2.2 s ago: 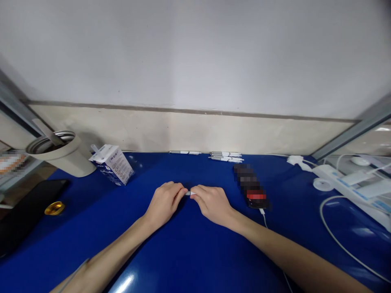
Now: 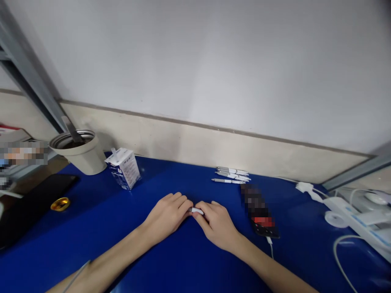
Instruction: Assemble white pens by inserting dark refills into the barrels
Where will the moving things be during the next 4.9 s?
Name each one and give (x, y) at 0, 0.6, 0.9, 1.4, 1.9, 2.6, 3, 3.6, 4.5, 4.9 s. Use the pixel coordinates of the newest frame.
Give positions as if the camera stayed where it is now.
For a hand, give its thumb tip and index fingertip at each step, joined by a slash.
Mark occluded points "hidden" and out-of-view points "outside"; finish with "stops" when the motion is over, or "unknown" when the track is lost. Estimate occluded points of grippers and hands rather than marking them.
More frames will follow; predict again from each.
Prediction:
white pen with grey grip and dark refill: (194, 210) (192, 209) (194, 205) (194, 205) (194, 206) (193, 206) (194, 206) (194, 204) (196, 199) (197, 202)
left hand: (193, 210)/(190, 209) (193, 213)/(186, 213) (189, 206)/(187, 207) (190, 205)/(187, 206) (190, 208)/(192, 203) (191, 209)/(192, 203) (191, 208)/(191, 203) (189, 206)/(190, 204) (180, 194)/(180, 192) (185, 201)/(186, 192)
right hand: (196, 211)/(197, 214) (197, 211)/(200, 217) (197, 209)/(200, 214) (198, 207)/(198, 212) (199, 208)/(198, 211) (199, 207)/(197, 211) (198, 207)/(198, 211) (201, 210)/(191, 204) (204, 202)/(200, 205) (201, 204)/(199, 208)

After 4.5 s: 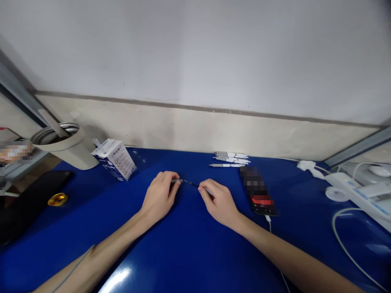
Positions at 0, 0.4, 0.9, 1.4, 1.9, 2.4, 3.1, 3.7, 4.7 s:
left hand: (178, 181)/(178, 179) (183, 188)/(184, 179) (184, 188)/(187, 187) (183, 188)/(186, 187) (184, 189)/(188, 189) (183, 188)/(187, 187) (185, 190)/(188, 188) stops

